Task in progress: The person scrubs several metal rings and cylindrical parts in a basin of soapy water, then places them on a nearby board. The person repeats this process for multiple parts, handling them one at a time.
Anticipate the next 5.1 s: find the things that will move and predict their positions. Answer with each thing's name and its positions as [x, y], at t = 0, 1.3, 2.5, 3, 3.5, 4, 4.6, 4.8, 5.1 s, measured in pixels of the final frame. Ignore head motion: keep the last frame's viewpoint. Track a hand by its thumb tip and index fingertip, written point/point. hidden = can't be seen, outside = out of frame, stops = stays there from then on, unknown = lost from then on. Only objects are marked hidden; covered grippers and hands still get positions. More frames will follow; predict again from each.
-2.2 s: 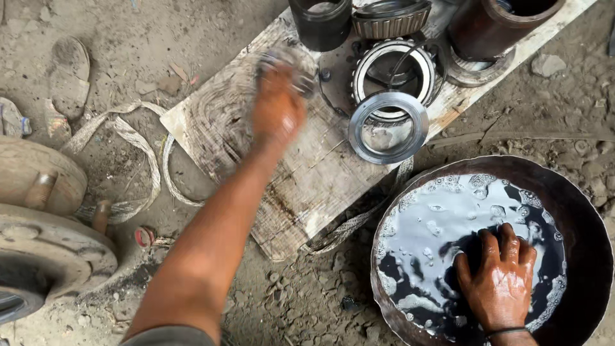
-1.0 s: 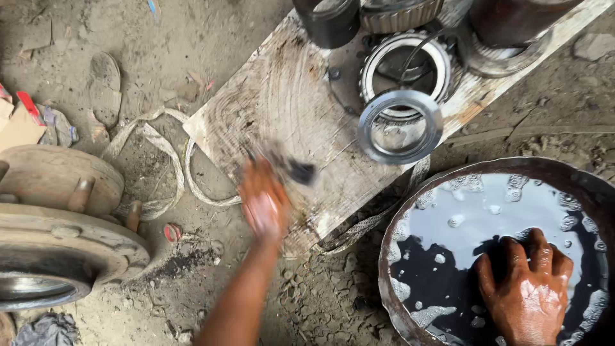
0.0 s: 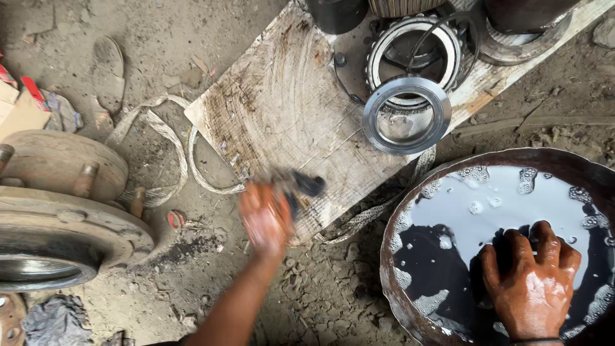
dirty grey and black rag: [292, 187] [351, 197] [335, 85] [340, 179] [251, 253] [522, 327] [520, 247] [498, 216] [499, 243]
left hand: [277, 192]/[267, 183] [335, 208]/[336, 183] [331, 91]/[333, 75] [327, 187]/[343, 178] [232, 262]/[256, 246] [545, 321]/[537, 284] [467, 256]/[478, 243] [459, 243]/[463, 227] [484, 217]/[477, 206]
right hand: [489, 251]/[514, 239] [481, 255]/[511, 232] [481, 257]/[520, 229] [493, 252]/[524, 230] [514, 261]/[535, 248] [611, 282]/[597, 267] [479, 258]/[528, 220] [479, 242]/[507, 209] [526, 245]/[513, 231]

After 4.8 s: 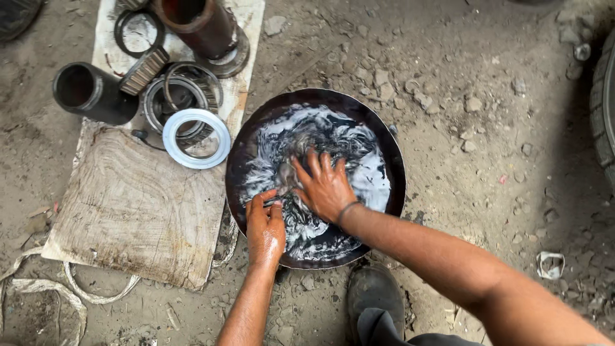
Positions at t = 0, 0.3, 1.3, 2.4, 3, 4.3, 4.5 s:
dirty grey and black rag: [292, 172] [299, 185] [305, 181] [278, 192] [313, 160] [312, 160] [309, 157]
left hand: [278, 203]/[276, 193] [273, 177]/[280, 176] [298, 198]/[301, 174] [261, 149]/[307, 145] [311, 142]/[307, 139] [302, 171]/[295, 161] [299, 169]/[296, 158]
right hand: [298, 195]/[295, 165] [298, 173]/[297, 173] [309, 172]/[313, 149] [288, 161]/[292, 150] [328, 135]/[328, 137] [303, 131]/[300, 137] [305, 134]/[296, 137]

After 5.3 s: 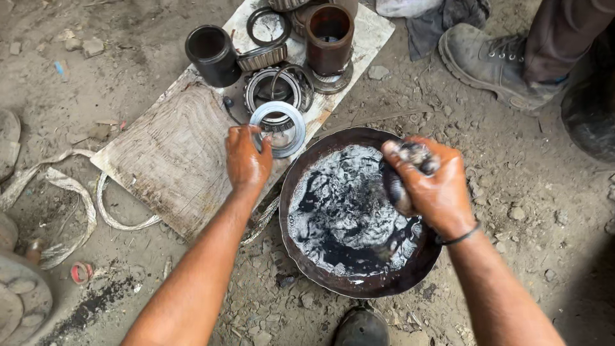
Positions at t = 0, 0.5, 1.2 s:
dirty grey and black rag: [406, 173] [378, 207] [367, 219]
flat shiny silver ring: [277, 130] [282, 130] [219, 174]
left hand: [270, 139]/[258, 131] [271, 137]/[254, 127] [220, 171]/[210, 166]
right hand: [388, 152]/[394, 160] [362, 193]/[375, 191] [362, 227]/[367, 204]

